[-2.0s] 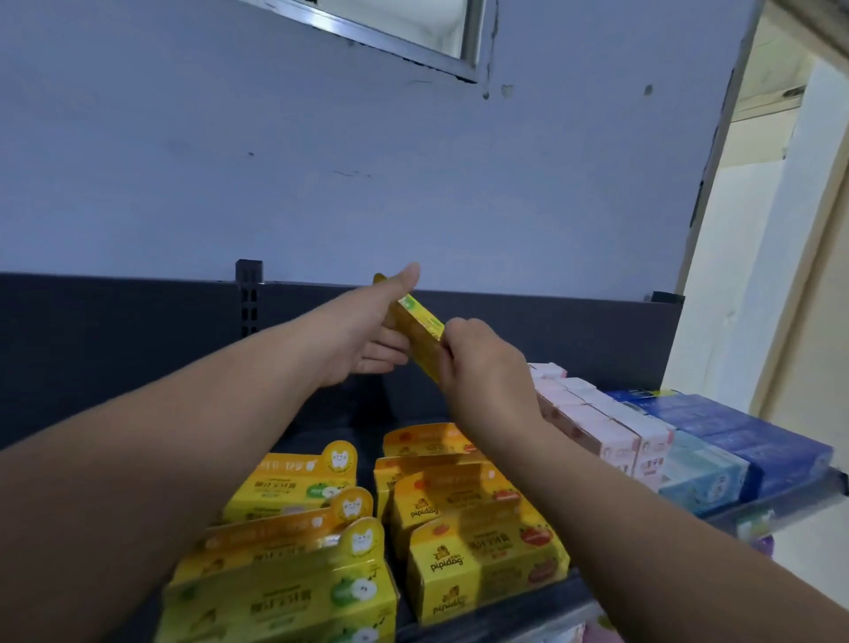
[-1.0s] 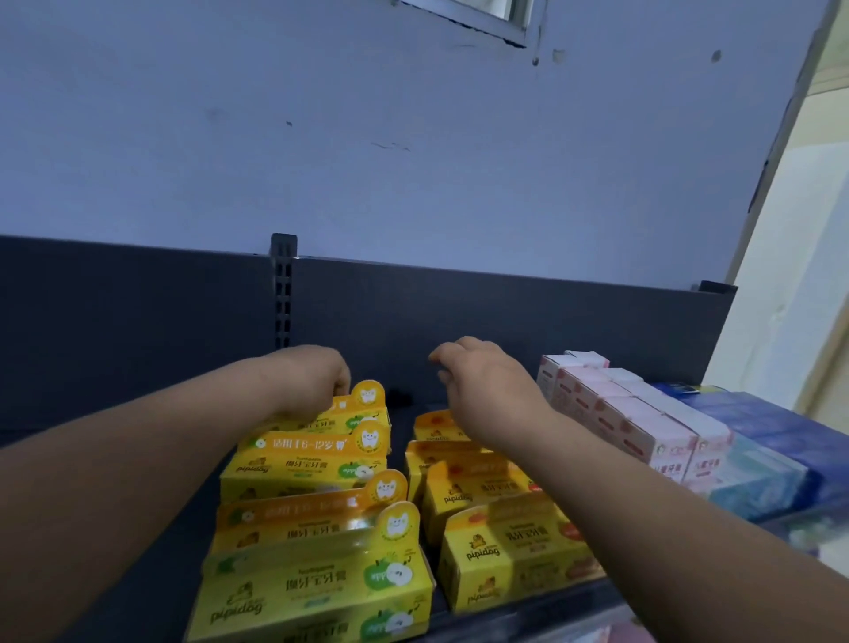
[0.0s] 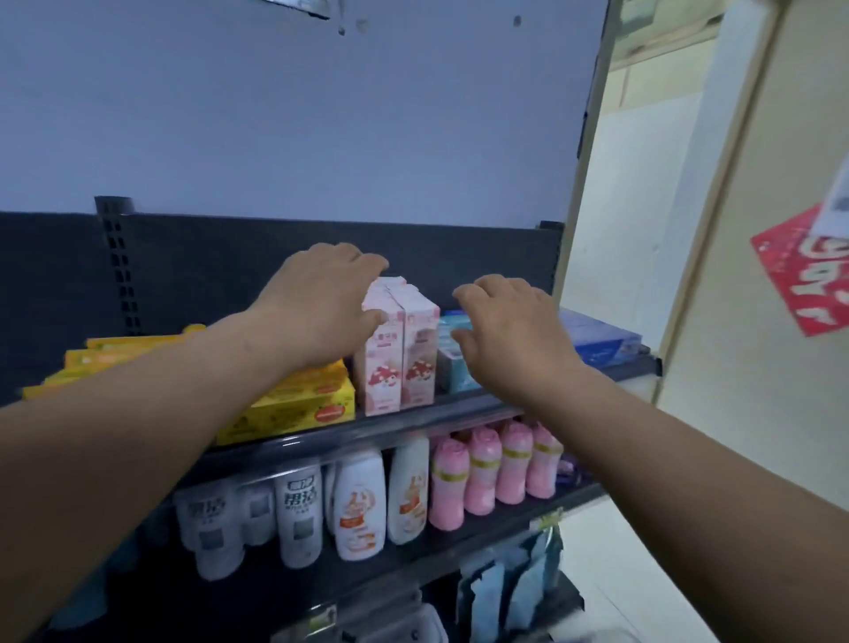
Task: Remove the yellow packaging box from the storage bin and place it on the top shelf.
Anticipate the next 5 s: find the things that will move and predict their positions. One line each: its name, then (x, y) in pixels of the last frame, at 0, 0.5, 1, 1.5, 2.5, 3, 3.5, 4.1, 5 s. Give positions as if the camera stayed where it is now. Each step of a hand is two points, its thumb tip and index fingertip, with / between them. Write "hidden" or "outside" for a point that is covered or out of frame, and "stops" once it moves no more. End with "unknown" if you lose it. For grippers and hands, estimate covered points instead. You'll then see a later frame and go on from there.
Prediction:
yellow apple toothpaste box: hidden outside outside outside outside outside (583, 590) (556, 490) (176, 246)
yellow apple toothpaste box: hidden hidden hidden hidden outside outside (662, 628) (633, 506) (302, 240)
left hand: (388, 305)/(387, 253) (620, 453)/(604, 408) (644, 560)/(625, 526) (596, 640)/(585, 619) outside (548, 640)/(560, 641) (559, 545)/(562, 559) (533, 440)/(532, 451) (207, 208)/(214, 212)
right hand: (454, 326)/(455, 293) (702, 469)/(700, 432) (726, 595)/(726, 565) outside outside outside (670, 598)/(684, 616) (660, 479)/(650, 489) (345, 220)/(340, 234)

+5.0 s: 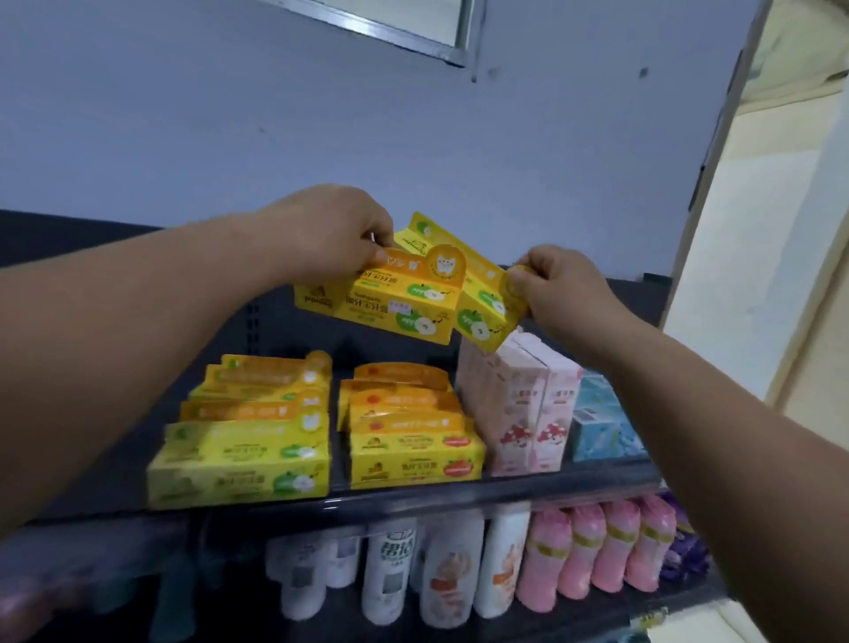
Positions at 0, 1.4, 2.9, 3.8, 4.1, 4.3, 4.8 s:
yellow apple toothpaste box: (382, 292) (222, 297) (274, 355) stops
yellow apple toothpaste box: (471, 289) (264, 369) stops
left hand: (387, 249)/(389, 253) (222, 269)/(224, 277) (614, 388)/(604, 318) outside outside outside outside
right hand: (514, 272)/(508, 286) (304, 353)/(298, 349) (663, 409)/(660, 370) outside outside outside outside

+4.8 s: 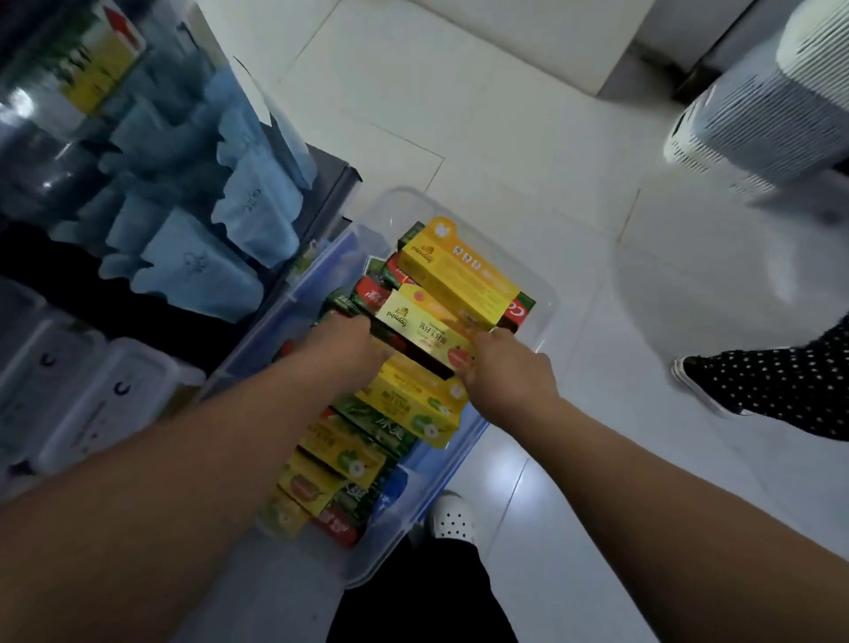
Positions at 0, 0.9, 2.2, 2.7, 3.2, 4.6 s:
yellow apple toothpaste box: (409, 398) (346, 369) hidden hidden hidden hidden
yellow strawberry toothpaste box: (427, 331) (373, 301) hidden hidden hidden hidden
left hand: (390, 343)/(366, 339) (293, 321)/(295, 289) unknown
right hand: (455, 358)/(468, 336) (406, 390)/(440, 321) unknown

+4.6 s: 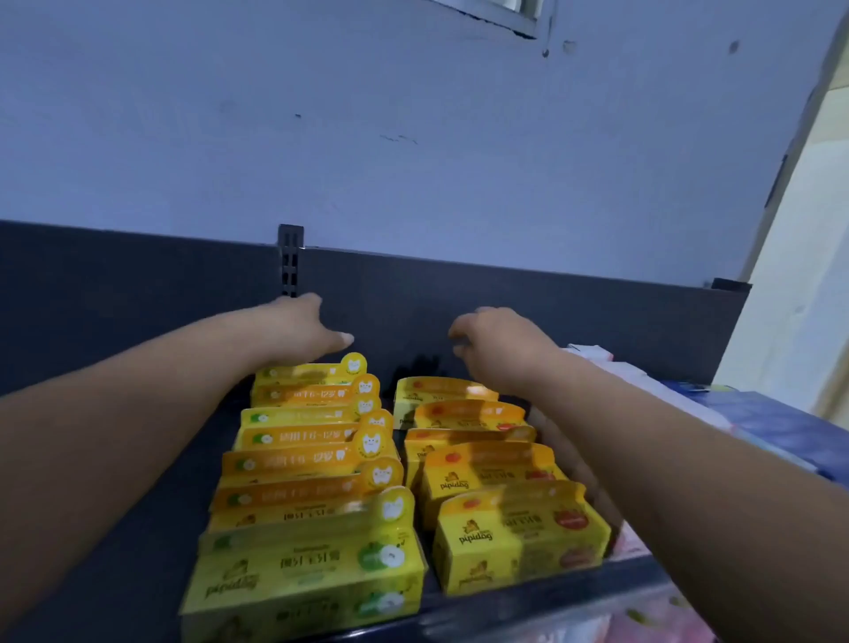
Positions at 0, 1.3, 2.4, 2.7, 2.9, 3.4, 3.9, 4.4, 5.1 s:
left hand: (354, 334)/(314, 297) outside outside outside outside outside outside outside outside/(843, 479)
right hand: (461, 342)/(448, 332) outside outside outside outside outside outside outside outside

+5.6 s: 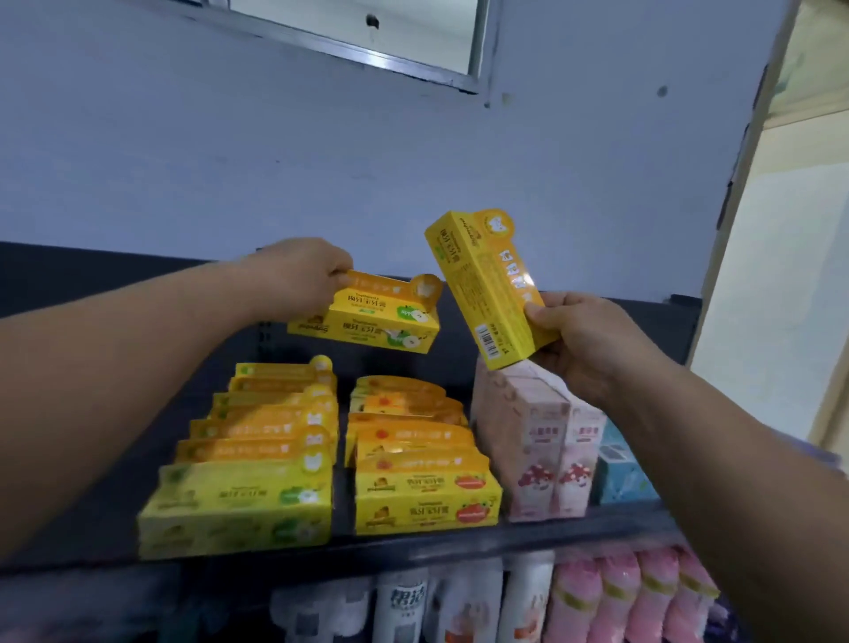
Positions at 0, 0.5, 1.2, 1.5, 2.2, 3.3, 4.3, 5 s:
yellow apple toothpaste box: (367, 313) (291, 316) (284, 340) (276, 361) (288, 357) (274, 376) stops
yellow apple toothpaste box: (488, 286) (382, 288) (346, 288) (336, 288) (330, 296) (331, 306) (325, 315) (276, 324)
left hand: (348, 273)/(328, 292) (274, 294)/(267, 311) (271, 319)/(263, 337) (270, 345)/(263, 361) (270, 342)/(264, 359) (298, 307)/(301, 312) (323, 293)/(331, 326) (248, 281)/(256, 309)
right hand: (525, 311)/(515, 308) (425, 304)/(423, 305) (391, 303)/(391, 302) (382, 303)/(382, 302) (379, 309)/(379, 310) (381, 313)/(380, 314) (387, 296)/(380, 303) (339, 315)/(335, 322)

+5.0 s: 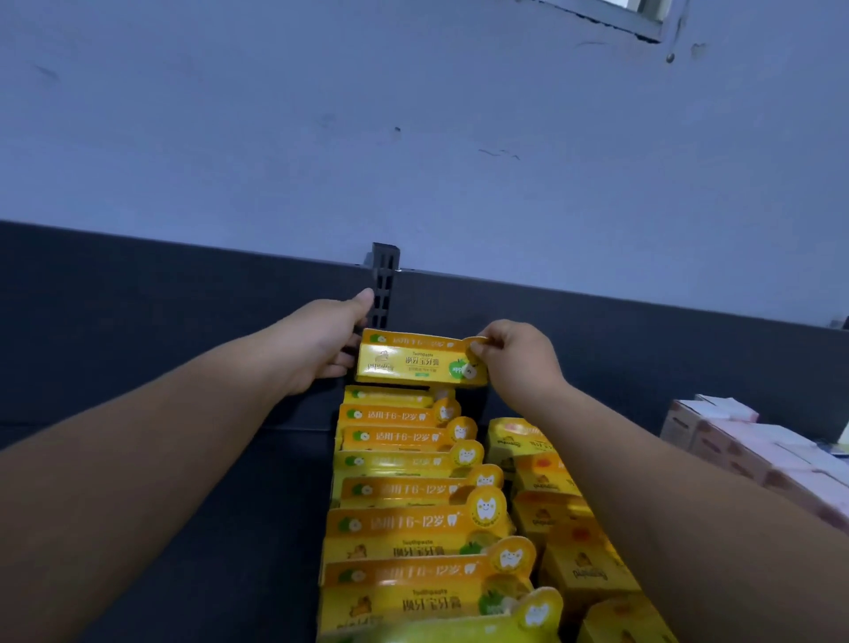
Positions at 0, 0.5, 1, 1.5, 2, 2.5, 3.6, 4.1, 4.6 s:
yellow apple toothpaste box: (421, 359) (405, 387) (405, 387) (405, 387) hidden hidden hidden hidden hidden
left hand: (371, 291)/(372, 325) (370, 295)/(346, 320) (441, 331)/(399, 301) (744, 446)/(688, 323) outside outside outside outside outside
right hand: (478, 339)/(471, 347) (470, 348)/(478, 330) (494, 369)/(503, 337) outside outside outside outside outside outside

